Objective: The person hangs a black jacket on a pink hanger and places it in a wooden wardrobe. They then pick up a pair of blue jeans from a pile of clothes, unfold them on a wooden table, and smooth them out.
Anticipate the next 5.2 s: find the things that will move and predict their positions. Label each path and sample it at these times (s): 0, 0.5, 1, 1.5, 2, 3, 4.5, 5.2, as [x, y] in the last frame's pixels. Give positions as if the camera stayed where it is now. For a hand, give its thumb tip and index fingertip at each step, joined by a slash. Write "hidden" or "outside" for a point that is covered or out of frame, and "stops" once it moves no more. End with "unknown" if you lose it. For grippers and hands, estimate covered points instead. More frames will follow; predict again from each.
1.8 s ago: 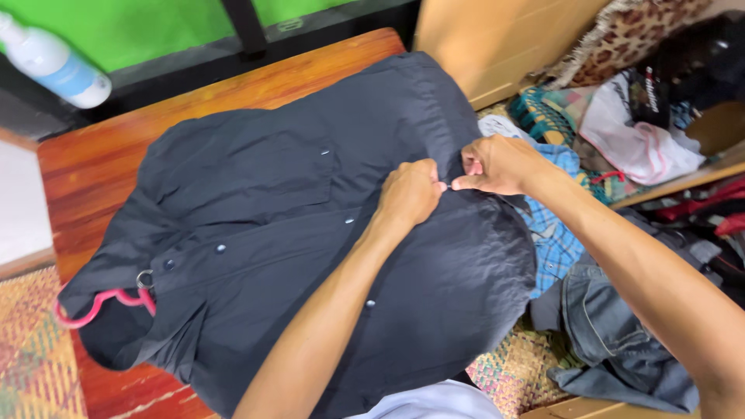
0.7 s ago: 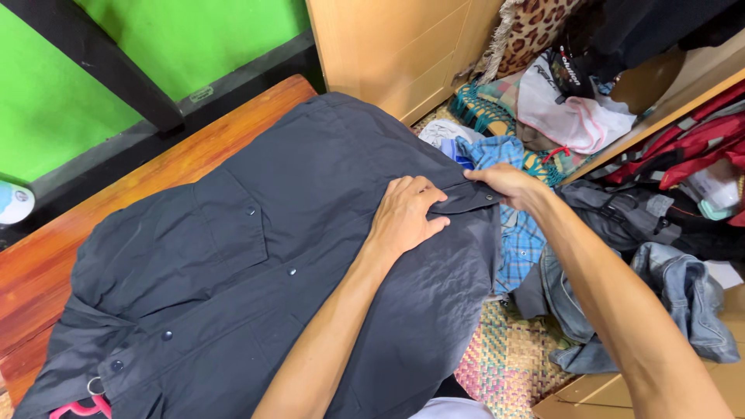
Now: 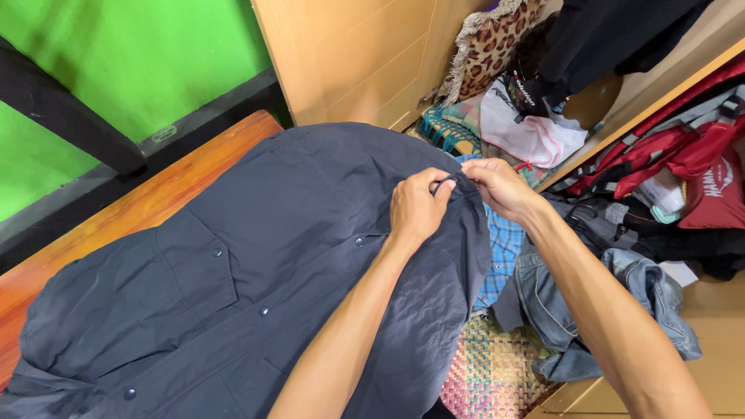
black jacket: [274, 291] [273, 287] [259, 297] [225, 342] [225, 342] [191, 339] outside outside
left hand: [454, 182]/[447, 181] [445, 180]/[437, 173] [440, 176]/[431, 169] [358, 208]/[351, 194] [192, 281]/[182, 270] outside outside outside
right hand: [465, 172]/[457, 173] [452, 176]/[450, 176] [450, 182]/[453, 151] [382, 205]/[369, 169] [243, 272]/[214, 241] [81, 402]/[73, 395] outside outside

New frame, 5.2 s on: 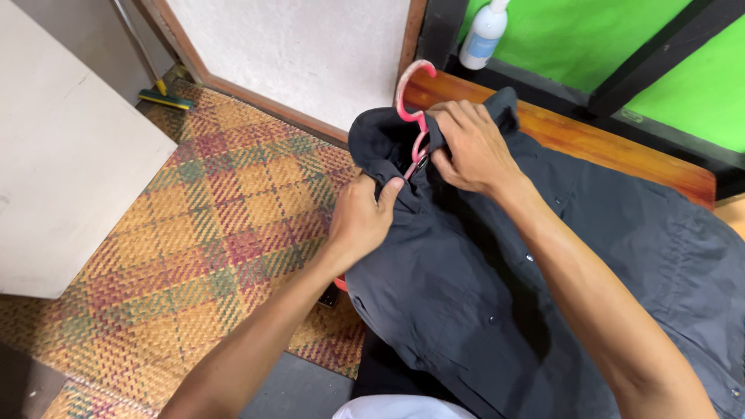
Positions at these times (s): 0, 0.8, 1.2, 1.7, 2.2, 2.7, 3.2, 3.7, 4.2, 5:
black jacket: [518, 262] [547, 297] [597, 334] [660, 394] outside outside outside outside outside hidden
pink plastic hanger: [420, 137] [487, 132] [590, 145] outside outside outside outside outside outside hidden
left hand: [402, 180]/[391, 182] [454, 183]/[439, 161] [537, 195]/[517, 176] [672, 257]/[645, 228] outside outside outside outside outside unknown
right hand: [438, 151]/[430, 115] [557, 128]/[567, 132] [675, 163]/[682, 170] outside outside outside outside outside outside unknown

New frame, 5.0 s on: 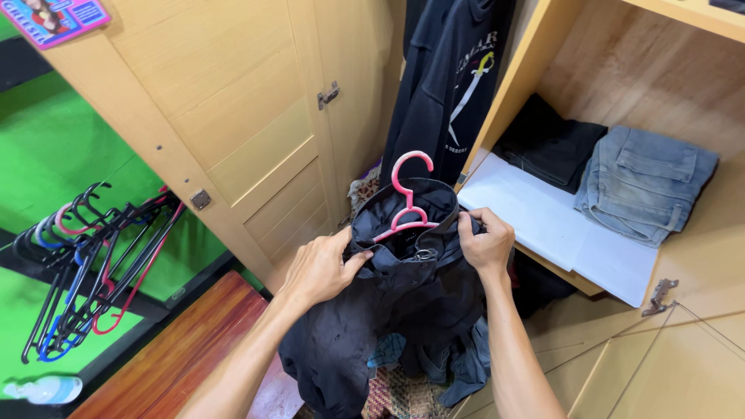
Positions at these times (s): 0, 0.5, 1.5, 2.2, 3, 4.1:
black jacket: [384, 303] [364, 271] [304, 237] [270, 232] [226, 224] [263, 179]
pink plastic hanger: [410, 208] [391, 163] [266, 153] [203, 147] [184, 133] [252, 59]
left hand: [370, 254]/[348, 247] [353, 210]/[330, 203] [276, 172]/[261, 160] [224, 158]/[220, 168] [206, 142]/[202, 143] [202, 140]/[195, 143]
right hand: [463, 213]/[469, 215] [439, 198]/[447, 176] [327, 178]/[335, 160] [353, 171]/[355, 150] [295, 151]/[285, 110] [303, 100]/[292, 68]

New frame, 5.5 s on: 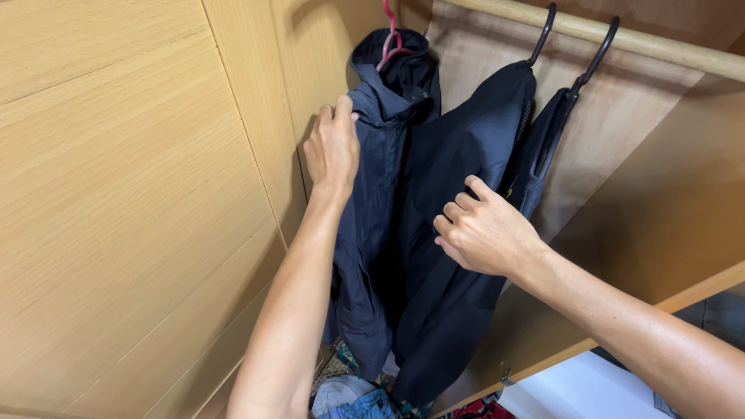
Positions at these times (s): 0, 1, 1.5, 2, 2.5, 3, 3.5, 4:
black jacket: [372, 204] [338, 269] stops
pink plastic hanger: [392, 41] [336, 64] hidden hidden hidden hidden hidden hidden
left hand: [353, 114]/[346, 111] [269, 229]/[275, 192] [281, 335]/[281, 295] outside/[300, 389] outside outside outside outside
right hand: [441, 241]/[458, 226] [396, 274]/[386, 243] [378, 347]/[364, 306] [386, 409]/[371, 366] outside/[404, 410] outside outside outside

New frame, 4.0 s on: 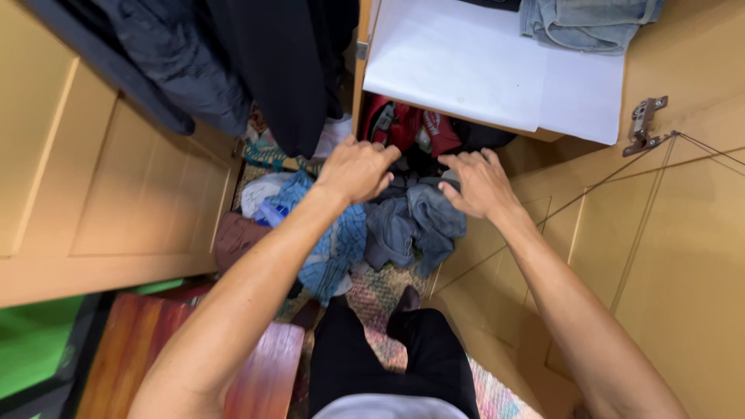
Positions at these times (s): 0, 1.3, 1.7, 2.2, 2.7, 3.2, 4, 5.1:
blue denim jeans: [417, 227] [440, 220] [435, 218] [441, 214] [421, 232] [367, 221] [352, 240] [371, 273]
left hand: [389, 178]/[390, 157] [418, 195]/[418, 180] [416, 199]/[416, 182] [422, 215]/[429, 168] [405, 188]/[400, 182] [325, 183]/[321, 174] [297, 250]/[292, 244] [335, 227]/[350, 200]
right hand: [445, 189]/[443, 160] [433, 214]/[442, 193] [448, 200]/[451, 197] [444, 192]/[449, 192] [426, 205]/[441, 171] [391, 240]/[414, 210] [406, 169]/[400, 170] [403, 216]/[405, 230]

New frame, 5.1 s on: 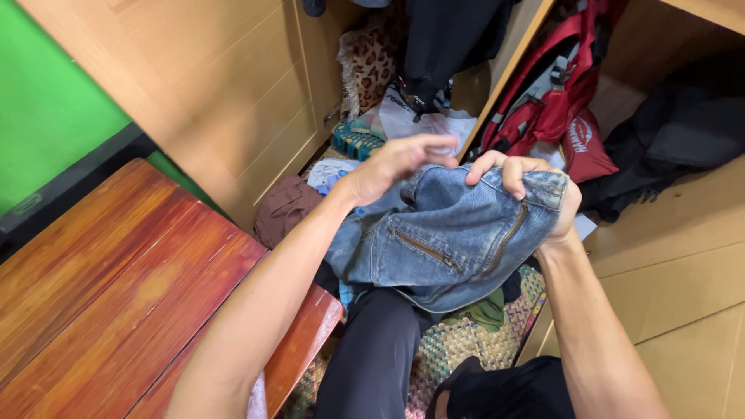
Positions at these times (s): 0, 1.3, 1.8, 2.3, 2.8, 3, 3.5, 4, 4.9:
blue denim jeans: [448, 233] [413, 147] [355, 156] [204, 262] [227, 303] [248, 291] [266, 277] [266, 277] [284, 260]
left hand: [425, 152]/[455, 140] [353, 27]/[349, 8] [210, 21]/[214, 13] [27, 301]/[44, 284] outside [111, 335]/[111, 343] [217, 332]/[163, 292] [196, 311]/[169, 290] [228, 217]/[223, 230]
right hand: [539, 170]/[526, 199] [447, 215]/[453, 196] [462, 160]/[453, 137] [302, 194]/[288, 172] [261, 317]/[227, 276] [267, 347]/[237, 301] [270, 349]/[242, 301] [260, 355]/[240, 301] [258, 369]/[237, 311]

